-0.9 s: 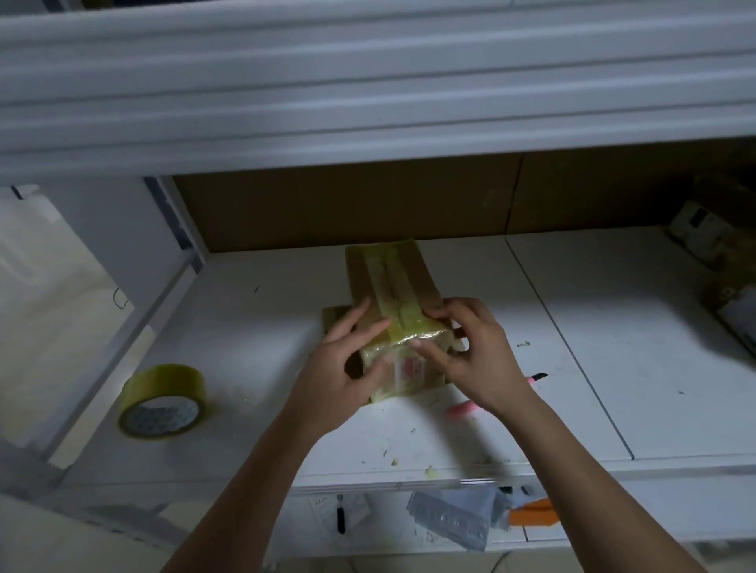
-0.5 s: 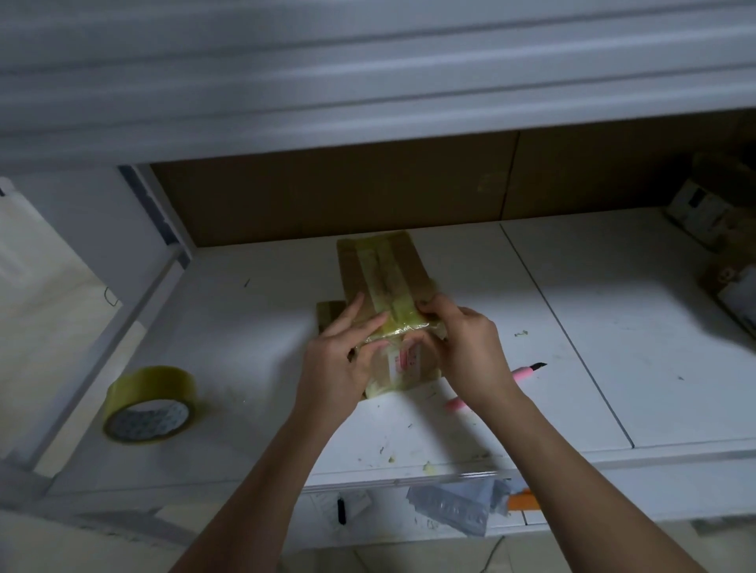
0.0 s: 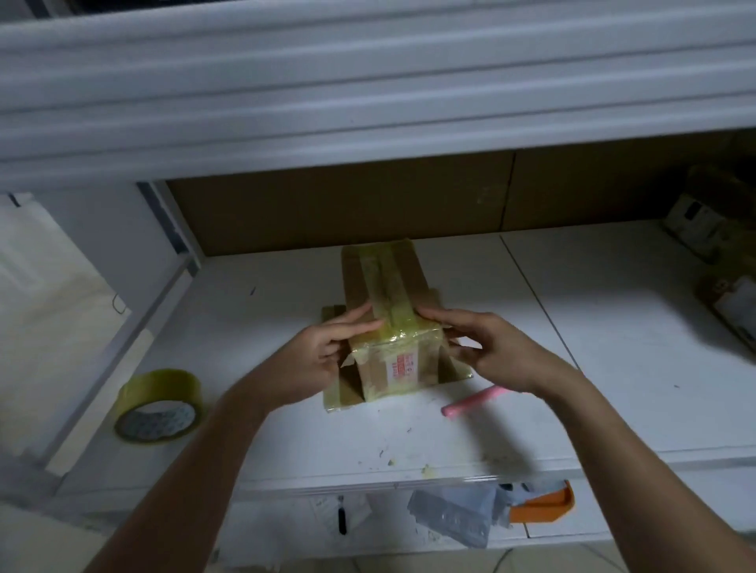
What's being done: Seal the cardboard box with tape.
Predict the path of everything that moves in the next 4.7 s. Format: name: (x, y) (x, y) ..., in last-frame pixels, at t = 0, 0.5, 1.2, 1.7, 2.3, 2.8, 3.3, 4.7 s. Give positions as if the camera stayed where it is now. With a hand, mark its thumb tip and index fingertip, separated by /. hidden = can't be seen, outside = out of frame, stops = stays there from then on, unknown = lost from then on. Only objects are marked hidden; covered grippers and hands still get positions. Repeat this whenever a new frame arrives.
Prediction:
left hand: (352, 367)/(387, 325) (369, 349)/(379, 315) (376, 342)/(373, 312) (382, 344)/(377, 314) (374, 333)/(379, 312) (369, 335)/(378, 313) (368, 345)/(374, 315) (378, 329)/(378, 317)
right hand: (454, 350)/(415, 313) (426, 334)/(420, 314) (415, 329)/(419, 313) (396, 332)/(417, 310) (402, 322)/(410, 315) (414, 315)/(417, 317) (418, 336)/(414, 311) (402, 320)/(410, 318)

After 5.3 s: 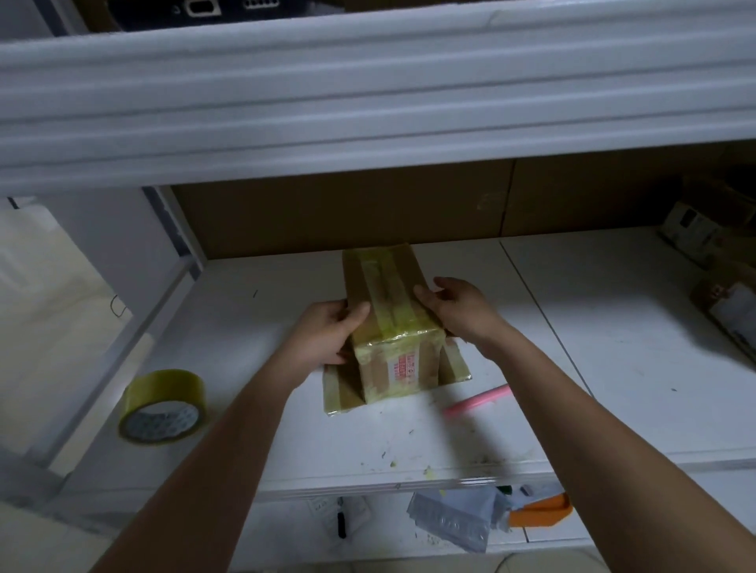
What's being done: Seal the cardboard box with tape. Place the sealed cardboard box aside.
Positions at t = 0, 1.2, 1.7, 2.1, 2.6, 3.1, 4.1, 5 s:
small taped cardboard box: (392, 321) (367, 277) (375, 318) (379, 323) (371, 321) (501, 386) outside outside
left hand: (366, 299)/(369, 306) (347, 325)/(334, 293) (354, 374)/(343, 341) (330, 333)/(340, 333) (329, 337)/(338, 325) (454, 409)/(435, 342) outside outside/(713, 288)
right hand: (416, 280)/(430, 278) (399, 329)/(400, 294) (411, 366)/(415, 334) (424, 332)/(426, 299) (411, 356)/(421, 300) (566, 429)/(585, 363) outside outside

